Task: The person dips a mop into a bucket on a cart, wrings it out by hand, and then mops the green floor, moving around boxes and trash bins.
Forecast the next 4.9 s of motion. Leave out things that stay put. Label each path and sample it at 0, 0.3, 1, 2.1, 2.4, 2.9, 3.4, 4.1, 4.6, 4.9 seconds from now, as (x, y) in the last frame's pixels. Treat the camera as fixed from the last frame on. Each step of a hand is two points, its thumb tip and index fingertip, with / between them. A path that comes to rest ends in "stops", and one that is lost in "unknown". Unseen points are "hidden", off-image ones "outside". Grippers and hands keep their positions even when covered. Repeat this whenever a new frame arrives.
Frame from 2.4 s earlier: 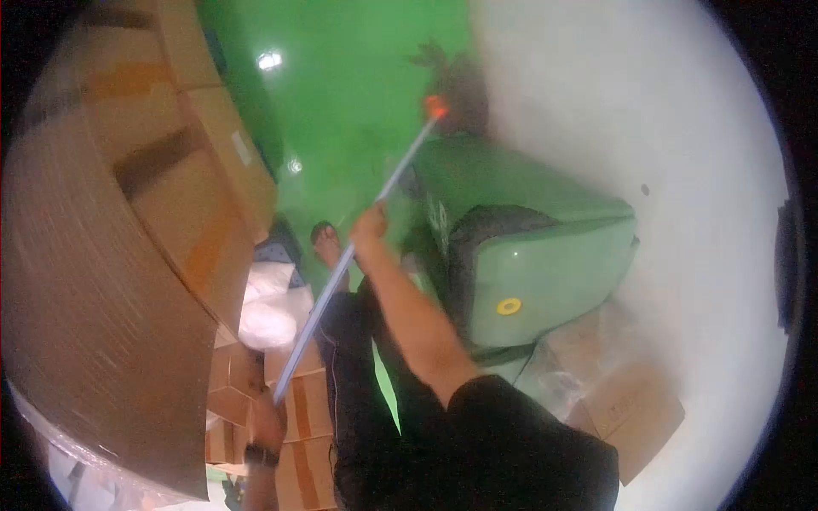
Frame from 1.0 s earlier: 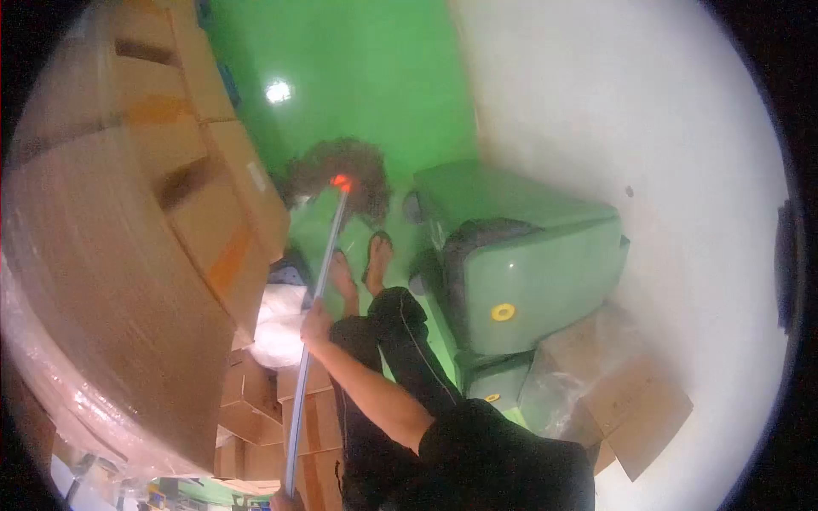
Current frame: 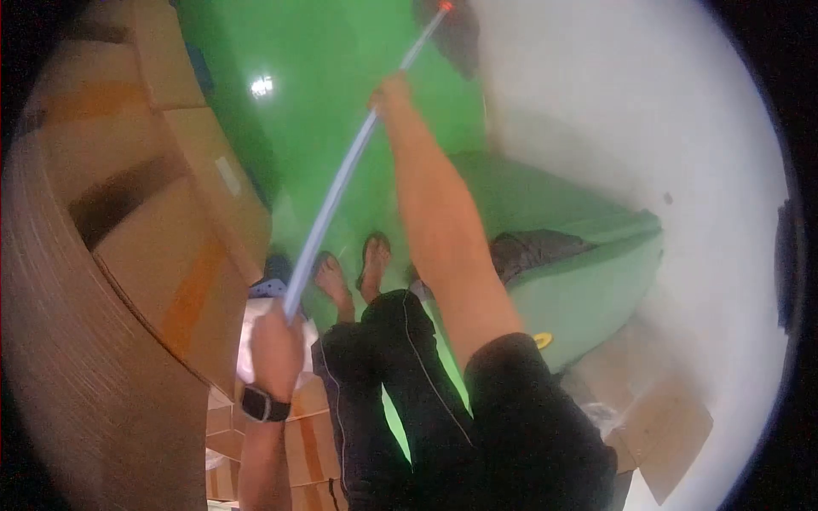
string mop with silver-blue handle and orange clamp: (362, 138) (389, 215) (370, 158) (288, 218) (322, 222) (316, 270) (388, 362) outside (391, 379) (392, 368)
left hand: (299, 321)/(288, 313) (309, 412)/(299, 409) (298, 348)/(287, 340) (332, 413)/(327, 409) (407, 395)/(406, 397) (403, 411)/(400, 413) outside unknown
right hand: (375, 108)/(390, 95) (394, 186)/(404, 174) (391, 102)/(396, 102) (279, 146)/(284, 154) (322, 230)/(324, 243) (328, 279)/(328, 303) (445, 472)/(445, 485) (377, 25)/(361, 57) (414, 464)/(415, 458) (415, 431)/(415, 422)

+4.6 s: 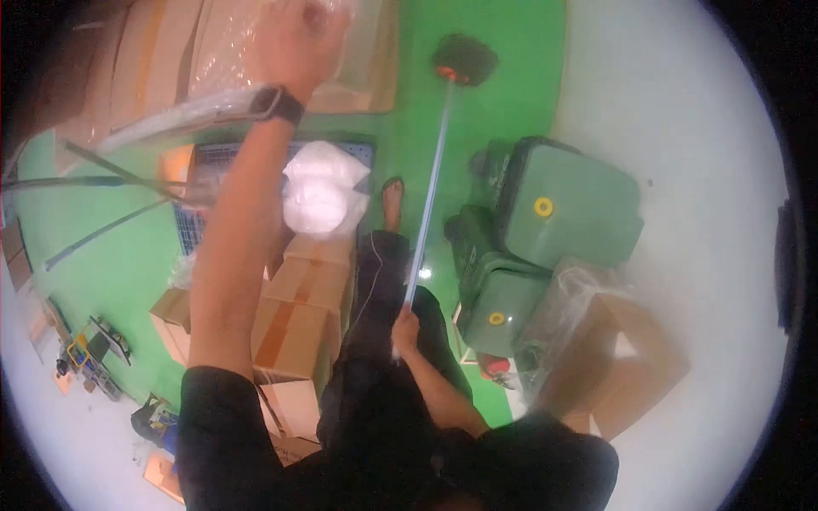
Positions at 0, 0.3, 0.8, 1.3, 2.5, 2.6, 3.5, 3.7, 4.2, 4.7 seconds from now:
string mop with silver-blue handle and orange clamp: (431, 198) (439, 180) (425, 322) (422, 288) (415, 347) (417, 322) (423, 268) (418, 310) (416, 329) (409, 333)
left hand: (342, 10)/(319, 10) (359, 19)/(331, 26) (435, 344)/(419, 329) (429, 300)/(420, 299) (412, 381)/(410, 371) (416, 349)/(418, 343) (414, 292)/(410, 286) (409, 344)/(404, 338) (409, 356)/(404, 350) (408, 355)/(404, 349)
right hand: (407, 297)/(405, 306) (423, 263)/(421, 270) (430, 409)/(432, 406) (419, 362)/(413, 370) (396, 416)/(391, 425) (395, 386)/(390, 392) (395, 331)/(393, 325) (398, 385)/(391, 394) (396, 392)/(388, 402) (397, 396)/(392, 403)

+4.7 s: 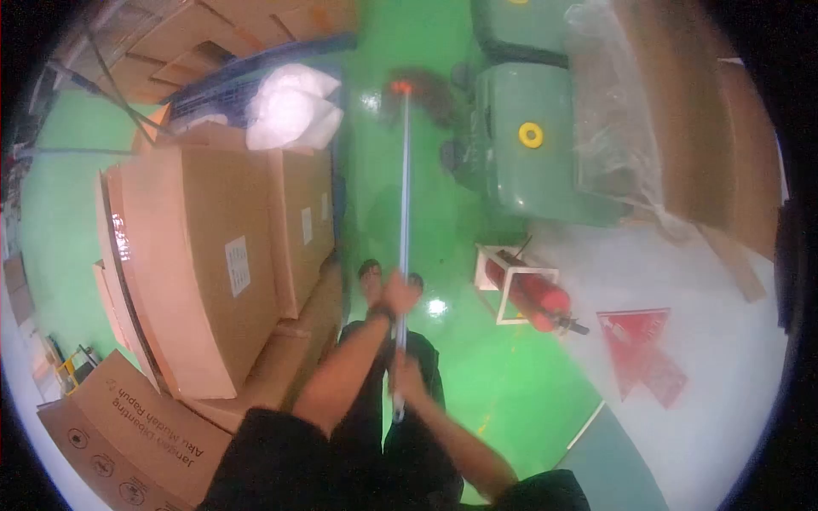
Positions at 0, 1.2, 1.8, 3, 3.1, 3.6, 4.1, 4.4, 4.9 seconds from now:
string mop with silver-blue handle and orange clamp: (404, 230) (411, 275) (419, 209) (429, 272) (424, 239) (443, 326) (417, 265) (417, 202) (426, 306)
left hand: (411, 281)/(403, 273) (431, 349)/(421, 341) (431, 267)/(422, 262) (429, 340)/(422, 325) (425, 302)/(418, 291) (455, 408)/(443, 395) (425, 321)/(415, 314) (424, 244)/(415, 241) (453, 386)/(439, 377)
right hand: (399, 347)/(393, 367) (432, 418)/(431, 414) (419, 338)/(416, 340) (420, 401)/(413, 416) (409, 363)/(401, 381) (449, 467)/(444, 475) (421, 388)/(416, 397) (418, 319)/(413, 321) (458, 447)/(459, 450)

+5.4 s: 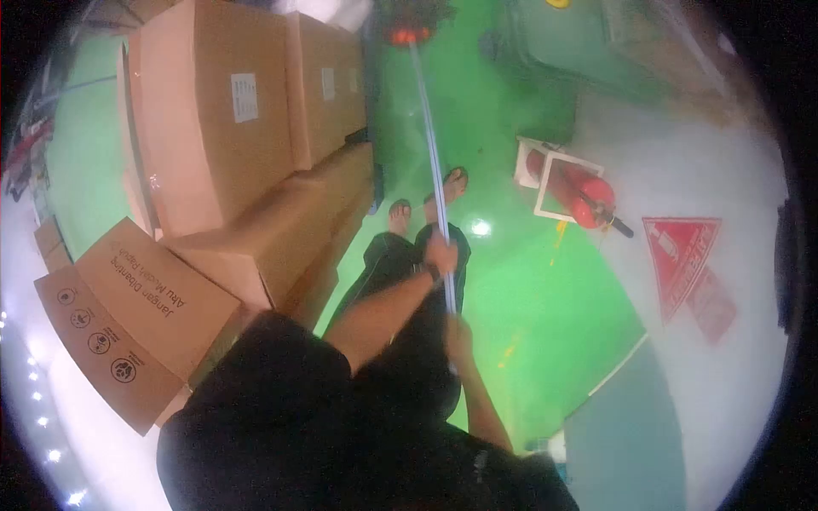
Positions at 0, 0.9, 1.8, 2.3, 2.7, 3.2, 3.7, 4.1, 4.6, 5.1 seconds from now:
string mop with silver-blue handle and orange clamp: (436, 179) (409, 231) (392, 286) (437, 222) (433, 235) (411, 247) (435, 224) (416, 283) (399, 313) (406, 322)
left hand: (452, 241)/(440, 230) (406, 292)/(402, 287) (374, 327)/(371, 310) (416, 234)/(412, 223) (408, 249)/(407, 238) (380, 283)/(381, 269) (411, 244)/(412, 234) (387, 320)/(384, 309) (364, 356)/(365, 340) (370, 351)/(373, 342)
right hand: (449, 322)/(450, 319) (400, 357)/(399, 355) (350, 377)/(341, 382) (370, 282)/(354, 287) (366, 303)/(351, 310) (343, 332)/(329, 339) (371, 289)/(357, 294) (354, 366)/(342, 375) (334, 397)/(322, 404) (337, 390)/(322, 396)

